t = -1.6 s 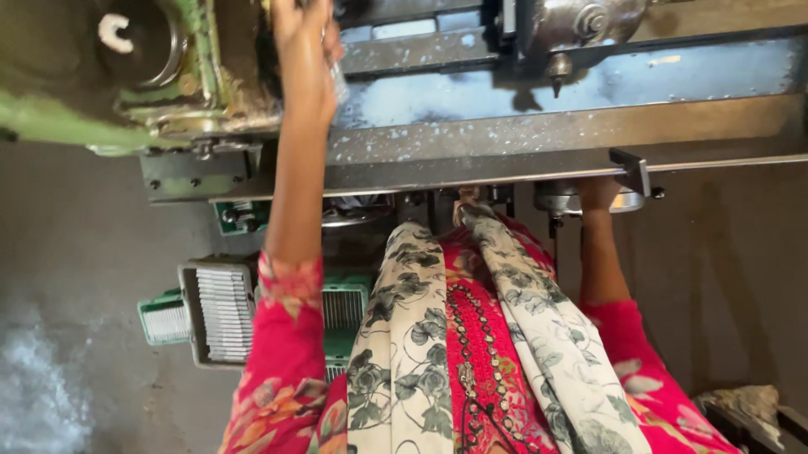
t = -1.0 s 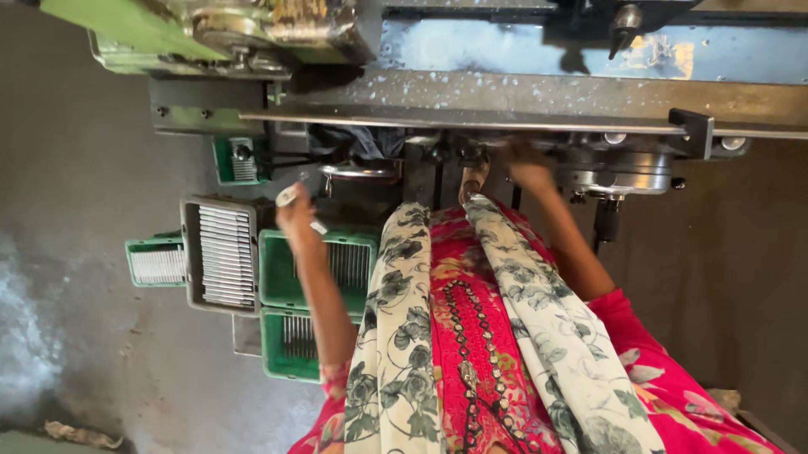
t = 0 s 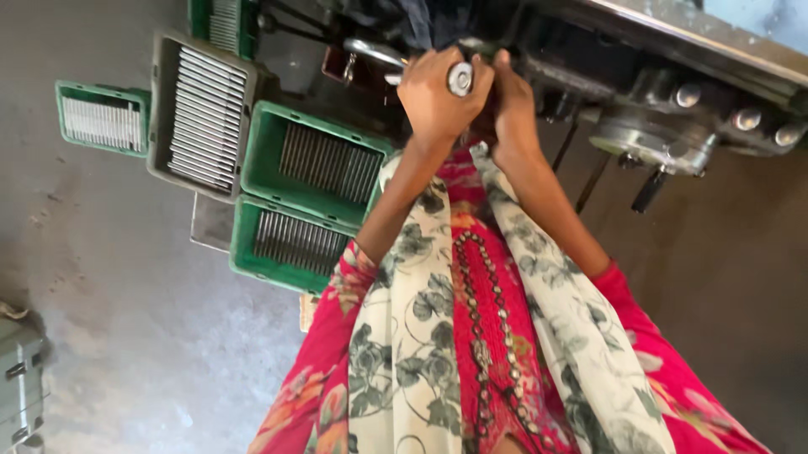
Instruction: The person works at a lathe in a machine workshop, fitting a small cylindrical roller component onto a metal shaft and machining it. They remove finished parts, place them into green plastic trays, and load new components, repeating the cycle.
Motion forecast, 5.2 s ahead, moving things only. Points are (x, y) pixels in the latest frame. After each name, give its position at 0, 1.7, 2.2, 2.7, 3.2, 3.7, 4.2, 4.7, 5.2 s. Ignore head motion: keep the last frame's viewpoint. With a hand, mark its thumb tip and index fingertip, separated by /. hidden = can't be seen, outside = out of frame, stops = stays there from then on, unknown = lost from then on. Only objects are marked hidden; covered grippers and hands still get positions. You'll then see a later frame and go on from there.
steel shaft: hidden hidden hidden hidden hidden (303, 219) (462, 66) (472, 97) (474, 122)
metal ring clamp (lathe dog): (461, 78) (611, 215) (610, 179) (604, 167) (589, 113) (536, 133) (481, 59) (474, 95) (475, 121)
hex key wrench: hidden hidden hidden hidden hidden hidden (514, 62) (507, 100) (506, 136)
right hand: (501, 62)/(480, 86) (620, 213)/(632, 210) (623, 186)/(628, 185) (617, 168)/(623, 165) (601, 110)/(603, 104) (550, 128)/(553, 124) (509, 70)/(516, 68) (507, 100)/(501, 103) (497, 134)/(510, 129)

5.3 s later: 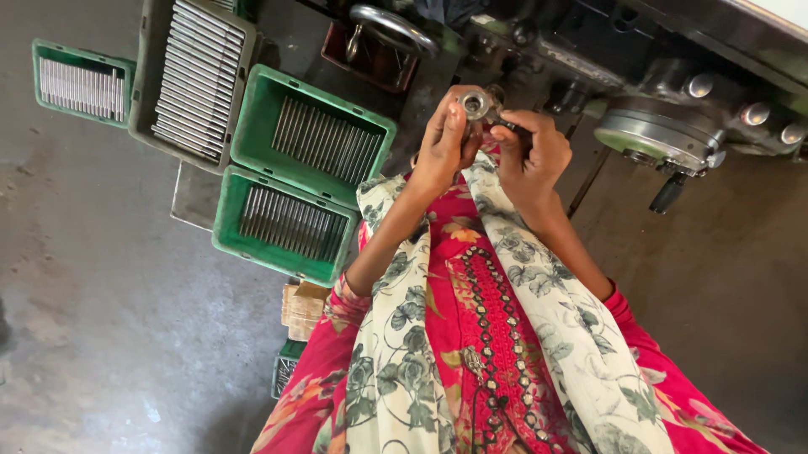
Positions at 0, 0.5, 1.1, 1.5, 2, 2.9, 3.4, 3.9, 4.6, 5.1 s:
steel shaft: (472, 105) (473, 107) (467, 147) (502, 12) (499, 49) outside outside outside outside outside
metal ring clamp (lathe dog): (473, 103) (474, 106) (523, 197) (508, 0) outside outside outside outside outside outside
hex key wrench: (508, 124) (508, 125) (570, 100) (609, 84) outside outside outside outside outside hidden
left hand: (454, 101)/(486, 98) (457, 111)/(484, 104) (513, 225)/(535, 182) (499, 2)/(515, 7) outside/(514, 14) outside outside outside outside outside
right hand: (497, 120)/(511, 115) (503, 125)/(514, 119) (514, 187)/(509, 198) (591, 85)/(586, 87) (568, 14)/outside outside outside outside outside outside

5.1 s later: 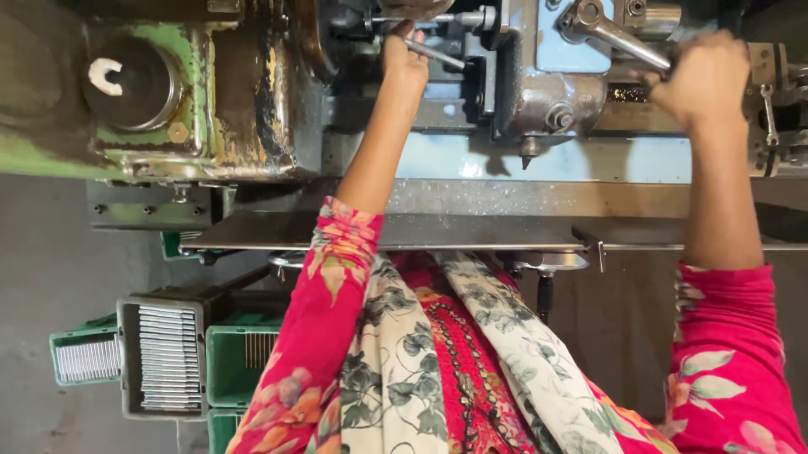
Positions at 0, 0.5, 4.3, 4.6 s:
steel shaft: (417, 19) (417, 19) (383, 101) (297, 171)
metal ring clamp (lathe dog): hidden hidden (365, 53) (267, 115)
tailstock lever with black knob: (634, 47) (620, 54) (675, 88) hidden
left hand: (407, 0)/(409, 0) outside/(394, 4) (387, 28)/(384, 37) (293, 120)/(284, 106)
right hand: (642, 70)/(686, 68) (648, 86)/(655, 76) unknown

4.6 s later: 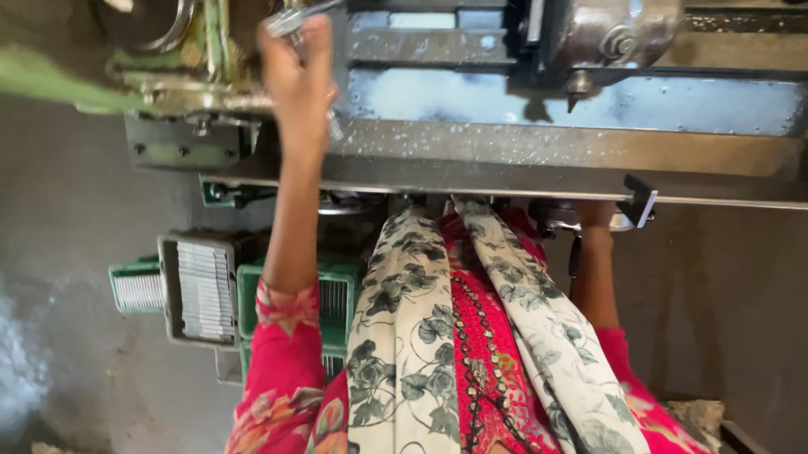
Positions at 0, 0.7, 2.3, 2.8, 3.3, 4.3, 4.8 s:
steel shaft: (318, 88) (319, 219) hidden hidden hidden hidden hidden
steel shaft: hidden hidden hidden hidden hidden (312, 357) (342, 338)
metal ring clamp (lathe dog): (287, 21) (318, 217) (394, 208) (533, 264) (499, 243) (466, 256) (402, 242)
hex key wrench: hidden (380, 197) (421, 212) hidden hidden hidden (427, 241)
left hand: (314, 27)/(306, 14) (336, 199)/(337, 213) (335, 261)/(337, 260) unknown
right hand: (573, 166)/(586, 152) (396, 200)/(387, 211) (416, 215)/(423, 210) (541, 265)/(544, 264) (510, 247)/(514, 241) (468, 256)/(475, 250) (418, 245)/(421, 240)

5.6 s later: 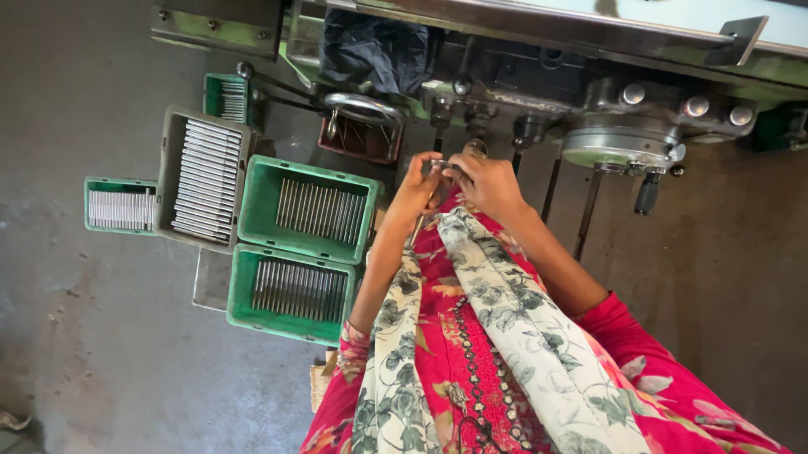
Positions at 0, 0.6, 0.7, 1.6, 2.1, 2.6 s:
steel shaft: (422, 217) (423, 167) (429, 169) (411, 214) (420, 211) (434, 181)
metal ring clamp (lathe dog): (436, 165) (426, 161) (433, 165) (406, 171) (419, 168) (437, 165)
hex key wrench: (452, 169) (453, 160) (452, 169) (438, 168) (455, 168) (472, 174)
left hand: (441, 170)/(440, 158) (428, 160)/(429, 151) (443, 171)/(439, 157) (419, 167)/(416, 166) (439, 171)/(432, 163) (461, 171)/(453, 168)
right hand: (445, 171)/(452, 163) (462, 159)/(459, 164) (467, 163)/(462, 181) (442, 178)/(441, 166) (459, 178)/(453, 162) (472, 187)/(481, 168)

